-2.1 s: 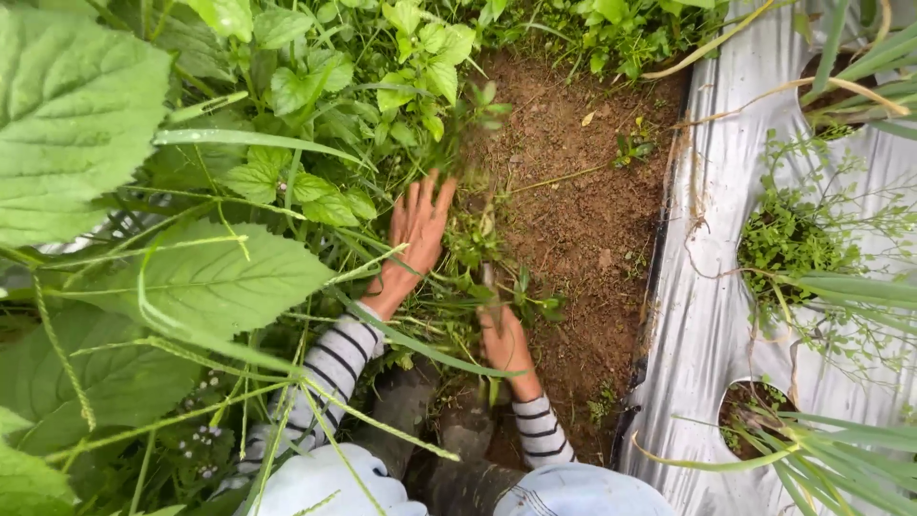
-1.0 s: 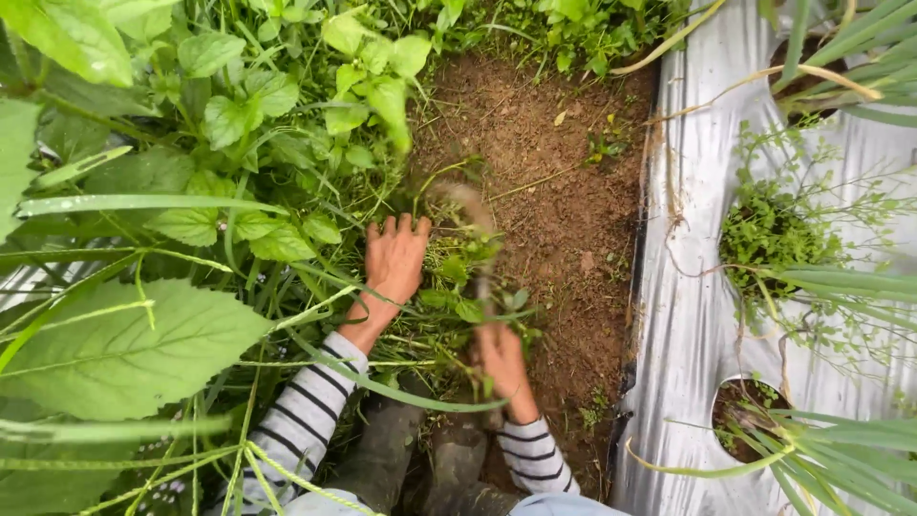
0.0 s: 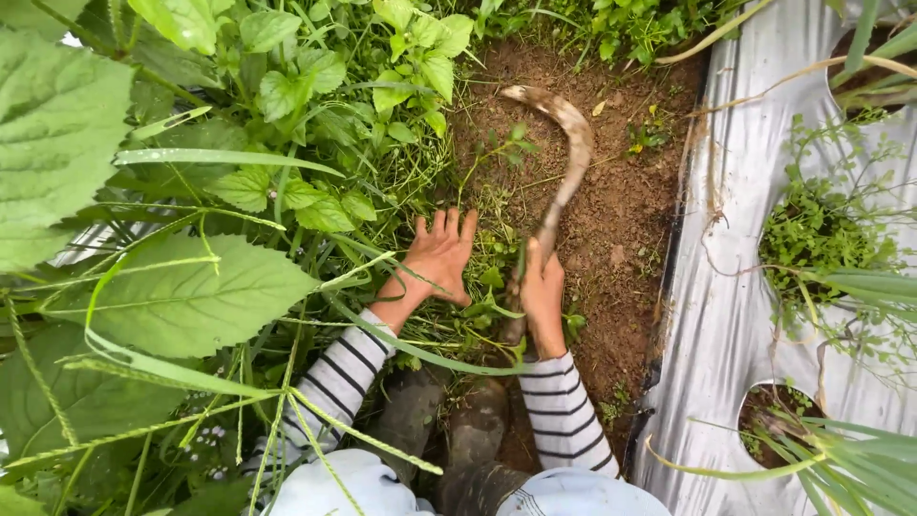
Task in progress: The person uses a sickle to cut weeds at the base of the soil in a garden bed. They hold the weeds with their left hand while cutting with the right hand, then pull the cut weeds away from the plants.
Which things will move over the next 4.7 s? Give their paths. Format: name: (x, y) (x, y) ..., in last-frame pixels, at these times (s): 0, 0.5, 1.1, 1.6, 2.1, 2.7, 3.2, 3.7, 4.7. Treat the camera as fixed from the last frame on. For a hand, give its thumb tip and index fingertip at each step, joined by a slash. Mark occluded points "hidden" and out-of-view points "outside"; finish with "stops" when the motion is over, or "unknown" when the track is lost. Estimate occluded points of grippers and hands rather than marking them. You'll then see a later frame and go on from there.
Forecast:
curved sickle with wooden handle: (555, 212) (527, 259) (576, 247) (667, 180) (669, 105) (574, 81) (681, 170) (676, 120) (671, 136)
bunch of thin green weeds: (466, 272) (462, 270) (457, 267) (504, 260) (505, 174) (510, 195) (487, 204) stops
left hand: (457, 305)/(472, 211) (443, 257)/(474, 181) (429, 238)/(453, 210) (484, 241)/(498, 201) (541, 220)/(551, 194) (542, 202)/(542, 179) (532, 235)/(540, 203) (543, 246)/(557, 220) (533, 245)/(544, 222)
right hand: (530, 249)/(517, 262) (517, 308)/(509, 315) (552, 288)/(540, 302) (617, 218)/(613, 229) (617, 135)/(613, 152) (553, 140)/(574, 147) (624, 214)/(616, 223) (637, 154)/(616, 174) (621, 183)/(596, 198)

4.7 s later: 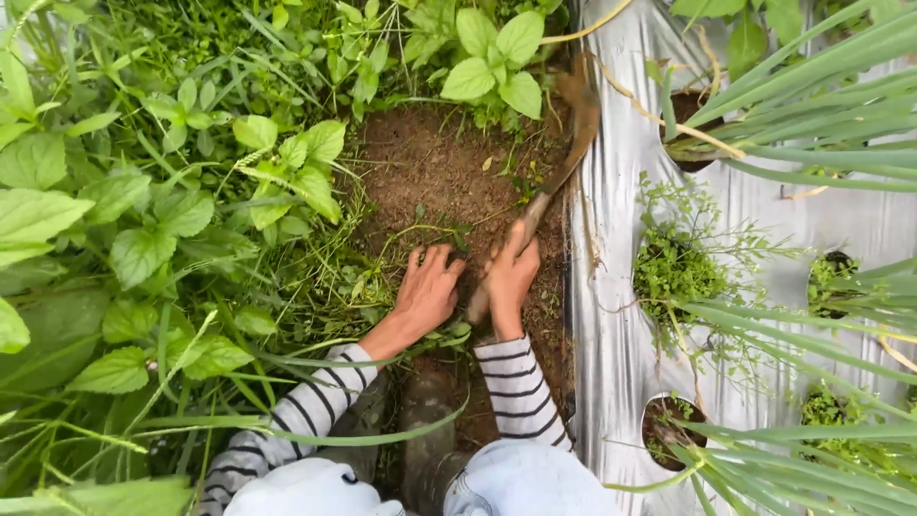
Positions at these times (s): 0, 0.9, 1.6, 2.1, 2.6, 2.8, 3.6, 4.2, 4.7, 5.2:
curved sickle with wooden handle: (549, 189) (557, 173) (522, 192) (511, 223) (464, 211) (450, 204) (522, 212) (489, 248) (523, 220) (506, 214)
broad-leaved weed plant: (496, 62) (496, 62) (496, 62) (494, 67) (461, 106) (398, 157) (384, 218) (384, 218) hidden hidden
left hand: (450, 295)/(456, 271) (451, 294)/(454, 271) (449, 293)/(452, 271) (448, 294)/(451, 273) (444, 287)/(445, 255) (434, 286)/(437, 250) stops
right hand: (514, 236)/(496, 249) (531, 208)/(507, 218) (505, 217)/(484, 235) (495, 246)/(478, 264) (467, 232)/(453, 252) (447, 249)/(449, 265) (506, 236)/(474, 261) (484, 278)/(460, 306) (505, 250)/(478, 270) (500, 248)/(475, 269)

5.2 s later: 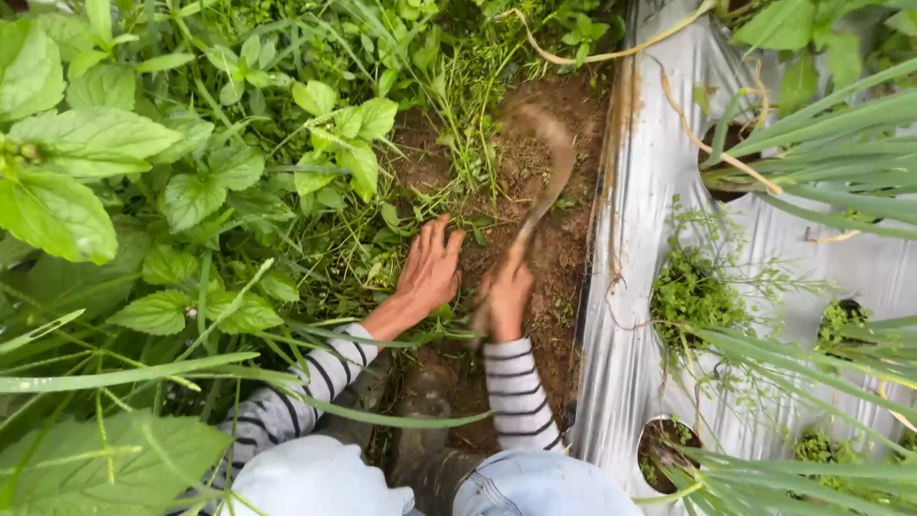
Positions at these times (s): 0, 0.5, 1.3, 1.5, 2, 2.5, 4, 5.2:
curved sickle with wooden handle: (533, 221) (533, 251) (484, 288) (521, 260) (582, 197) (502, 209) (548, 140) (555, 151)
bunch of thin green weeds: (384, 269) (384, 269) (413, 266) (431, 244) (404, 232) (411, 249) (417, 269) (417, 269)
left hand: (452, 277)/(458, 243) (448, 277)/(456, 244) (451, 240)/(488, 187) (441, 227)/(479, 175) (411, 178)/(412, 154) (442, 224)/(449, 177) (412, 234)/(436, 197) (406, 226)/(423, 201)
right hand: (522, 252)/(493, 270) (518, 274)/(488, 295) (484, 319)/(463, 344) (520, 304)/(492, 318) (545, 234)/(515, 246) (491, 240)/(474, 264) (518, 173)/(493, 192) (521, 186)/(494, 204)

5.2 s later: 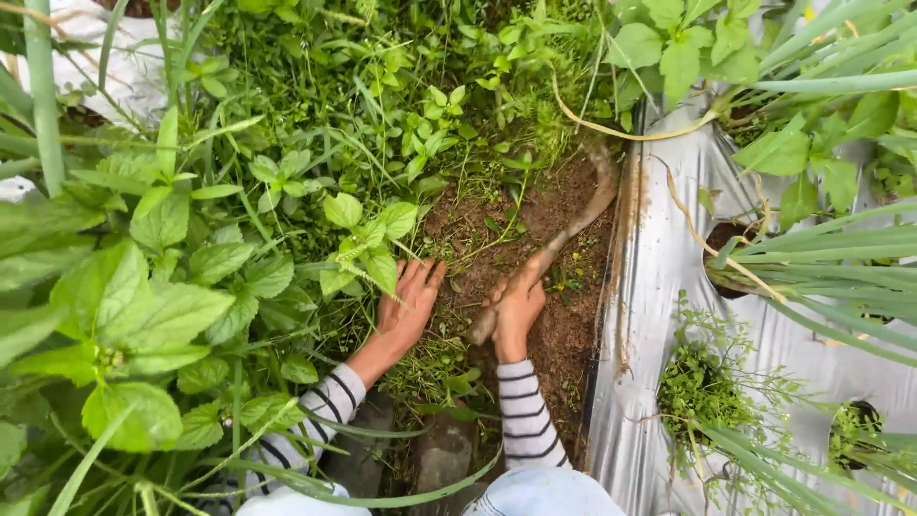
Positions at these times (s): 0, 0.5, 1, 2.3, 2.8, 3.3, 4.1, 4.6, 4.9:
curved sickle with wooden handle: (569, 232) (589, 219) (583, 181) (503, 276) (537, 263) (511, 278) (484, 275) (523, 254) (477, 273)
bunch of thin green weeds: (426, 337) (426, 337) (426, 337) (426, 337) (433, 287) (410, 304) (414, 298) (414, 309) (409, 306)
left hand: (421, 288)/(439, 266) (422, 292)/(438, 268) (426, 294)/(442, 267) (477, 272)/(524, 231) (435, 239)/(447, 218) (397, 277)/(403, 273) (394, 311)/(409, 278) (385, 317)/(406, 284) (386, 312)/(403, 281)
right hand: (534, 263)/(507, 276) (545, 248)/(526, 261) (538, 214)/(524, 229) (481, 311)/(463, 333) (518, 292)/(493, 317) (498, 312)/(478, 343) (477, 309)/(467, 324) (485, 288)/(487, 298) (459, 330)/(467, 312)

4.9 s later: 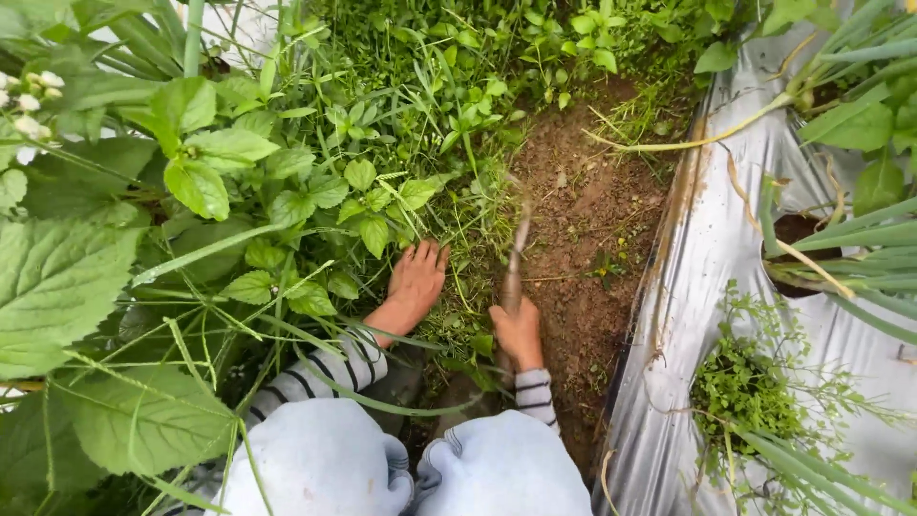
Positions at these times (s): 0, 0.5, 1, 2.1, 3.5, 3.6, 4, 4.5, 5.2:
curved sickle with wooden handle: (517, 251) (552, 222) (550, 204) (585, 181) (567, 176) (592, 163) (585, 183) (520, 215) (525, 220)
bunch of thin green weeds: (451, 280) (452, 280) (455, 286) (460, 295) (474, 260) (474, 267) (473, 266) (464, 268) (459, 274)
left hand: (427, 275)/(447, 251) (431, 275)/(448, 251) (431, 276)/(448, 251) (433, 293)/(448, 261) (472, 265)/(497, 227) (479, 257)/(494, 228) (469, 244)/(485, 216) (453, 258)/(483, 222) (451, 249)/(473, 222)
right hand: (492, 301)/(504, 289) (517, 258)/(510, 268) (514, 261)/(509, 278) (554, 227)/(521, 250) (559, 224)/(529, 254) (570, 210)/(540, 236) (560, 233)/(529, 257) (501, 263)/(488, 291) (526, 234)/(513, 267)

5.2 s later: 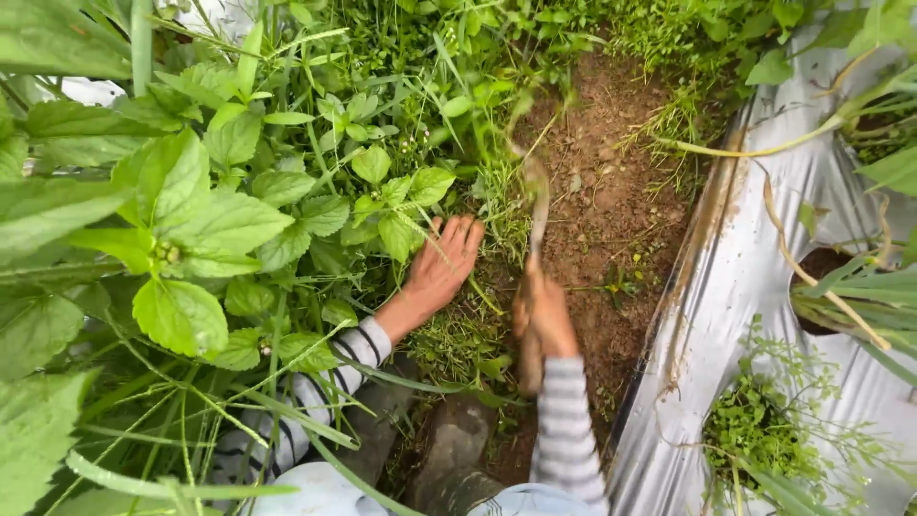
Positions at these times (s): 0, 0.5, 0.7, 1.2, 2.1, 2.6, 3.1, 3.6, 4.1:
curved sickle with wooden handle: (537, 236) (520, 256) (518, 271) (512, 306) (527, 258) (554, 258) (546, 254) (531, 315) (514, 305)
bunch of thin green weeds: (458, 287) (459, 292) (452, 295) (450, 268) (443, 287) (448, 298) (445, 295) (453, 290) (467, 284)
left hand: (451, 260)/(478, 233) (470, 251)/(514, 212) (464, 254)/(519, 201) (455, 236)/(473, 220) (437, 264)/(448, 248) (424, 282)/(425, 284) (425, 286)/(428, 287) (428, 281)/(462, 240) (449, 296)/(480, 261)
right hand: (538, 253)/(521, 287) (492, 306)/(497, 305) (496, 322)/(500, 324) (491, 357)/(493, 353) (496, 315)/(497, 310) (515, 299)/(514, 296) (506, 306)/(506, 300) (509, 363)/(511, 355) (501, 350)/(501, 342)

